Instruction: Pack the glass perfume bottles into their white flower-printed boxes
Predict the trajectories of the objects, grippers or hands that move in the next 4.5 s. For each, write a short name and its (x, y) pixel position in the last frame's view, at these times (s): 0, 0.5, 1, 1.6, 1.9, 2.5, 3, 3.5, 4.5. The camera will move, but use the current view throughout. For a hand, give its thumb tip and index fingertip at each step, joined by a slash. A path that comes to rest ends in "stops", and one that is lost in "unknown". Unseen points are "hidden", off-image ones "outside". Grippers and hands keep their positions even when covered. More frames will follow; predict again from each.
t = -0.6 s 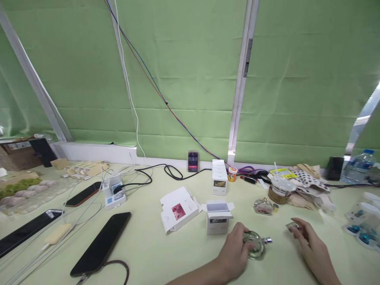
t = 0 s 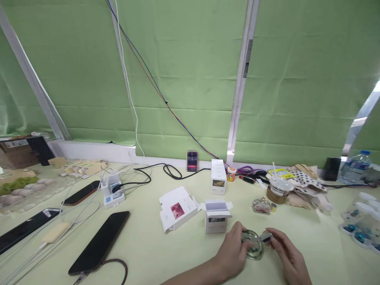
silver bottle cap: (266, 236) (262, 232) (262, 233) (259, 235) (257, 234) (258, 236) (257, 231) (258, 228) (256, 224)
left hand: (248, 245)/(248, 236) (245, 241)/(245, 236) (246, 241)/(246, 235) (247, 246)/(246, 237) (247, 246)/(247, 237) (247, 250)/(260, 230) (253, 254)/(251, 220) (255, 255)/(248, 229) (263, 270)/(250, 232)
right hand: (273, 240)/(267, 231) (253, 252)/(260, 224) (256, 252)/(261, 226) (263, 246)/(258, 227) (263, 245)/(256, 226) (261, 246)/(261, 224) (263, 244)/(262, 223) (267, 242)/(265, 223) (269, 238)/(265, 226)

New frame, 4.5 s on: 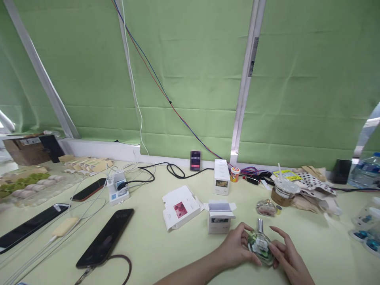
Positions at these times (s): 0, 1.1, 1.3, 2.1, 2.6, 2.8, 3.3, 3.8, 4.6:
green glass perfume bottle: (261, 247) (264, 251) (266, 235) (221, 208) (218, 215) (218, 216) hidden hidden hidden
white box with green flower print: (220, 219) (220, 219) (220, 219) (222, 223) (223, 223) (223, 224) (221, 224) (223, 226) (222, 221)
left hand: (266, 273)/(253, 234) (269, 278)/(263, 248) (213, 219)/(215, 208) (220, 222)/(218, 202) (222, 220)/(222, 208) (222, 220)/(222, 211) (219, 216)/(221, 221) (223, 235)/(231, 229) (218, 222)/(210, 206)
right hand: (273, 240)/(269, 229) (270, 253)/(264, 243) (273, 239)/(269, 228) (229, 208)/(222, 201) (227, 212)/(217, 209) (227, 212)/(217, 211) (227, 212)/(218, 212) (232, 222)/(225, 224) (231, 209)/(224, 202)

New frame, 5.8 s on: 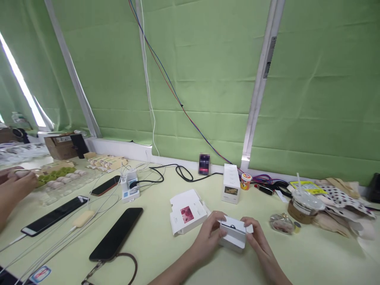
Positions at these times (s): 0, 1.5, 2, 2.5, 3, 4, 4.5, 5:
white box with green flower print: (233, 234) (235, 237) (237, 243) (236, 242) (237, 243) (248, 257) stops
left hand: (227, 230)/(226, 223) (222, 231)/(229, 231) (230, 246)/(229, 231) (242, 273)/(229, 214) (236, 259)/(234, 245) (247, 280)/(249, 276) (248, 284)/(251, 278) (248, 280)/(249, 265)
right hand: (249, 231)/(245, 228) (249, 233)/(241, 229) (257, 254)/(234, 222) (250, 235)/(236, 225) (248, 235)/(238, 231) (251, 232)/(245, 241) (249, 233)/(245, 238) (248, 234)/(244, 241)

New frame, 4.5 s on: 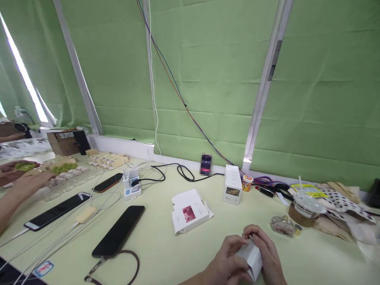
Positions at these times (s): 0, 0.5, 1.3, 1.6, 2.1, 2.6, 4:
white box with green flower print: (251, 258) (250, 259) (250, 260) (250, 255) (244, 249) (227, 235) (230, 226)
left hand: (251, 283)/(254, 277) (251, 279)/(251, 264) (252, 280)/(247, 246) (249, 272)/(249, 252) outside/(245, 252) (226, 222)/(219, 219) (222, 219)/(218, 207)
right hand: (252, 233)/(247, 238) (251, 234)/(246, 240) (250, 233)/(246, 238) (257, 231)/(246, 222) (248, 231)/(240, 229) (239, 254)/(235, 217) (236, 249)/(241, 215)

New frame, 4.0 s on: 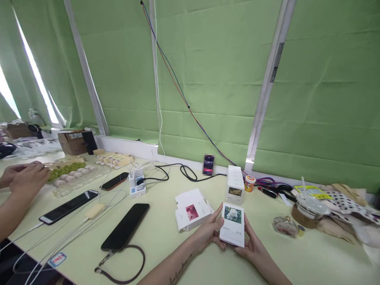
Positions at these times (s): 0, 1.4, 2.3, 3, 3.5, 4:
left hand: (225, 217)/(221, 206) (226, 221)/(230, 213) stops

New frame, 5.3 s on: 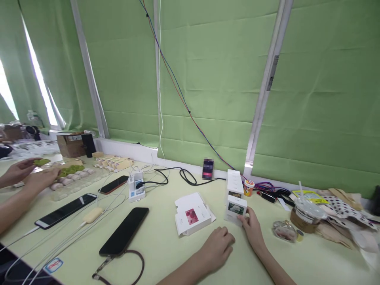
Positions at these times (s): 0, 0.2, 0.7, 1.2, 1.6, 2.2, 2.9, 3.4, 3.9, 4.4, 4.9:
white box with green flower print: (236, 211) (235, 203) stops
white box with pink flower print: (192, 217) (192, 217) (186, 218) (213, 230) (215, 235) (212, 239) (210, 243) (207, 226) (199, 229) (199, 230) (210, 231)
gold bottle cap: (300, 235) (300, 235) (300, 235) (300, 235) (300, 235) (300, 235) (300, 235) (303, 233) (307, 231) (258, 237) (260, 238)
left hand: (231, 248)/(236, 246) (231, 250)/(235, 247) (211, 218)/(211, 208) (231, 261)/(229, 227) (222, 247)/(216, 217) (213, 224)/(208, 207) (213, 233)/(207, 219) (205, 218)/(212, 211) (238, 262)/(236, 259) (192, 202)/(195, 194) (212, 236)/(206, 207)
right hand: (240, 213)/(241, 208) (239, 207)/(242, 202) (240, 216)/(244, 215) (240, 251)/(238, 248) (241, 243)/(238, 241) (242, 244)/(237, 242) (274, 224)/(275, 214) (295, 227)/(292, 226) (311, 224)/(309, 226) (259, 231)/(255, 225) (233, 234)/(227, 231)

